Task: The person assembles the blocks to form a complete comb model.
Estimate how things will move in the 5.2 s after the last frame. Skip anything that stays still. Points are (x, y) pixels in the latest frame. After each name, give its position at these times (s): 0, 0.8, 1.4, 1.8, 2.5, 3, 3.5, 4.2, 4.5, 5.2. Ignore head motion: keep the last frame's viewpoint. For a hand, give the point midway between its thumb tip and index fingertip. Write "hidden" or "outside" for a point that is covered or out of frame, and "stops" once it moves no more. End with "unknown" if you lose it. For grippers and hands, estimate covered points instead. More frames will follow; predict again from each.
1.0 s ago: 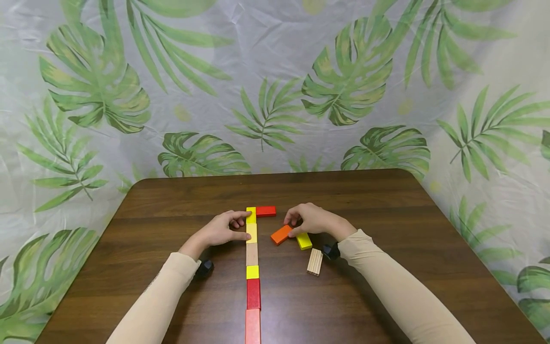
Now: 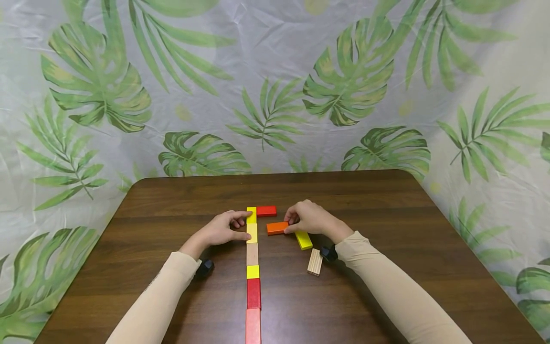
right hand: (290, 228) (282, 225) (281, 227) (281, 227) (281, 226) (287, 225) (297, 221) (306, 226) (306, 228) (307, 230)

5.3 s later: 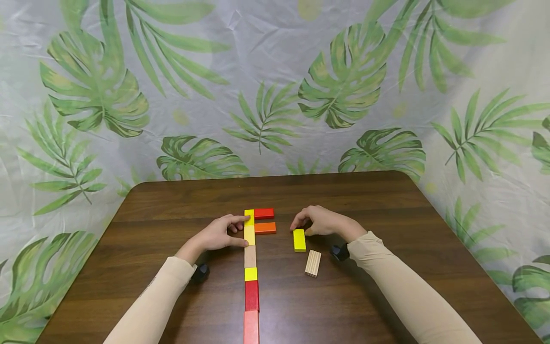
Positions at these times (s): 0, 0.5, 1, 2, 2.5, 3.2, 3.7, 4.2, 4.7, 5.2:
yellow block: (299, 240) (293, 239) (293, 238) (292, 233) (288, 235) (275, 241) (269, 244) stops
right hand: (304, 232) (305, 234) (305, 235) (305, 233) (301, 234) (290, 242) (284, 244) stops

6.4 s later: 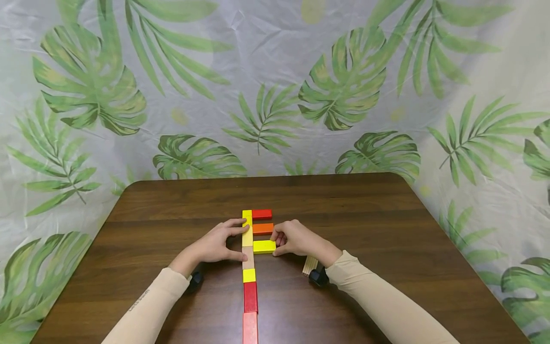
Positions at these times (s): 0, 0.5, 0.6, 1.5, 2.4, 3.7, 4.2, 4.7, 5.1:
left hand: (255, 240) (255, 240) (255, 240) (256, 239) (254, 238) (257, 275) (262, 305) stops
right hand: (279, 248) (280, 248) (280, 248) (280, 246) (281, 247) (315, 248) (319, 254) (317, 257) (317, 259)

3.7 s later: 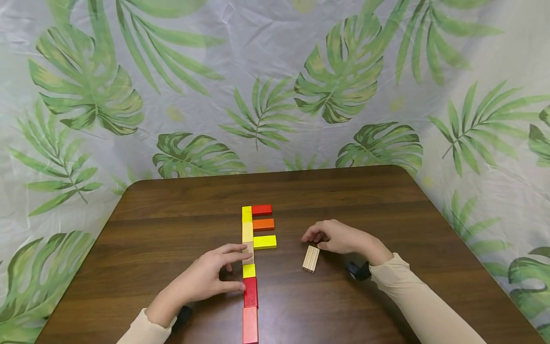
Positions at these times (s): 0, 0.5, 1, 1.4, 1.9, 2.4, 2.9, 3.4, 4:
striped natural wood block: (311, 259) (311, 259) (311, 259) (311, 258) (311, 259) (306, 259) (297, 255) (285, 256) (272, 257)
left hand: (255, 270) (260, 300) (262, 301) (262, 302) (261, 298) (256, 281) (256, 284) stops
right hand: (315, 243) (318, 248) (316, 251) (317, 254) (318, 255) (317, 257) (310, 255) (298, 256) (285, 258)

